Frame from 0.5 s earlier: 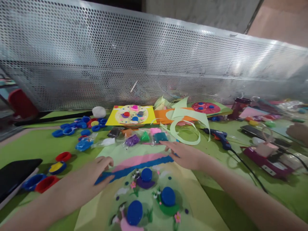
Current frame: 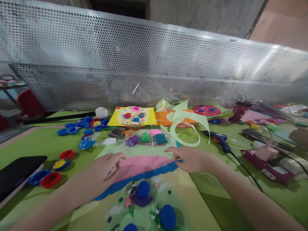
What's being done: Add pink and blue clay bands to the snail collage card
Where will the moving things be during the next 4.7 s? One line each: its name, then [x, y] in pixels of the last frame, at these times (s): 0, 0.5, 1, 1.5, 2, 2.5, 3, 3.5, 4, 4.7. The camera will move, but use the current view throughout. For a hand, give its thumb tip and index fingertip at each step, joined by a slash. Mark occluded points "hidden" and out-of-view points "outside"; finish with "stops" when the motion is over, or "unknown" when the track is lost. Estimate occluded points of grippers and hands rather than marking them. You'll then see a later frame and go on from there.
snail collage card: [148, 225] [149, 225] [149, 225] [149, 225] [149, 225] [149, 225] [150, 220] [150, 202] [140, 191] [140, 191]
left hand: [120, 169]/[124, 164] [131, 185]/[140, 165] [133, 186]/[139, 162] [124, 189]/[130, 160] [124, 197]/[129, 163] [119, 207]/[126, 162] [109, 224]/[123, 158] [109, 192]/[112, 164] [107, 174]/[103, 179] [129, 184]/[130, 156]
right hand: [177, 161]/[165, 152] [178, 163]/[160, 152] [176, 159]/[161, 147] [162, 170]/[153, 155] [165, 168]/[155, 155] [168, 167]/[157, 157] [167, 167]/[156, 158] [162, 167]/[156, 152] [162, 162]/[155, 151] [149, 169]/[140, 150]

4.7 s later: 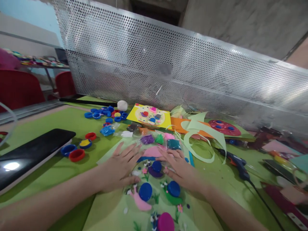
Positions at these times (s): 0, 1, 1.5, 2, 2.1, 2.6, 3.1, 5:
small plastic bag of white clay: [127, 134] [127, 134] [127, 134] [142, 142] [147, 144] [156, 156] [158, 162] [155, 178]
left hand: [142, 180]/[145, 153] [140, 172]/[142, 151] [121, 141]/[130, 132] unknown
right hand: [163, 170]/[157, 150] [175, 165]/[169, 145] [173, 171]/[167, 156] [170, 164]/[166, 146] [161, 169]/[161, 141] [161, 160]/[156, 149] [161, 168]/[156, 157] [154, 184]/[160, 183]

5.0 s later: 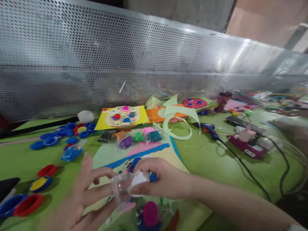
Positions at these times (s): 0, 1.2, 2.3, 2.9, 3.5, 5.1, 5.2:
small plastic bag of white clay: [131, 186] [151, 136] [162, 130] stops
right hand: [131, 193]/[139, 188] [151, 137]/[152, 134] [163, 132]/[162, 125] [148, 159]/[140, 157] [141, 160]/[140, 159] [224, 120]/[223, 136] [245, 132]/[223, 136]

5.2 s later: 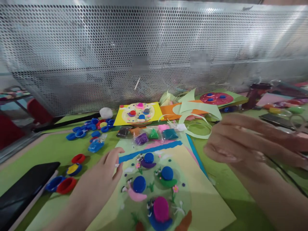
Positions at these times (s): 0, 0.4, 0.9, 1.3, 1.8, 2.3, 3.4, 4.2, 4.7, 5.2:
tiny piece of white clay: [117, 166] hidden hidden hidden hidden [155, 171] hidden hidden [168, 145] [168, 145]
left hand: [118, 162]/[120, 153] [123, 161]/[127, 149] [126, 159]/[128, 150] [126, 158]/[129, 149] [144, 181]/[150, 169] [146, 184]/[152, 175] [128, 155]/[126, 156] [125, 168]/[124, 174] [126, 169]/[126, 173] [126, 176]/[126, 183]
right hand: outside/[271, 141] [193, 165]/[192, 166] [165, 145]/[172, 154] [168, 145]/[173, 154] [149, 183]/[148, 181] [144, 187]/[149, 188] [169, 143]/[169, 144] [173, 143]/[163, 140] [175, 143]/[165, 141] [175, 149]/[165, 143]

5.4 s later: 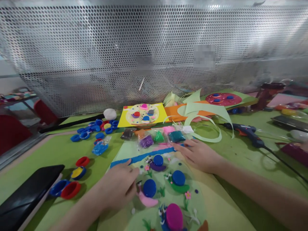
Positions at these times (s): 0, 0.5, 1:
right hand: [184, 152]/[172, 145] [185, 152]/[171, 144] [190, 149]/[174, 141]

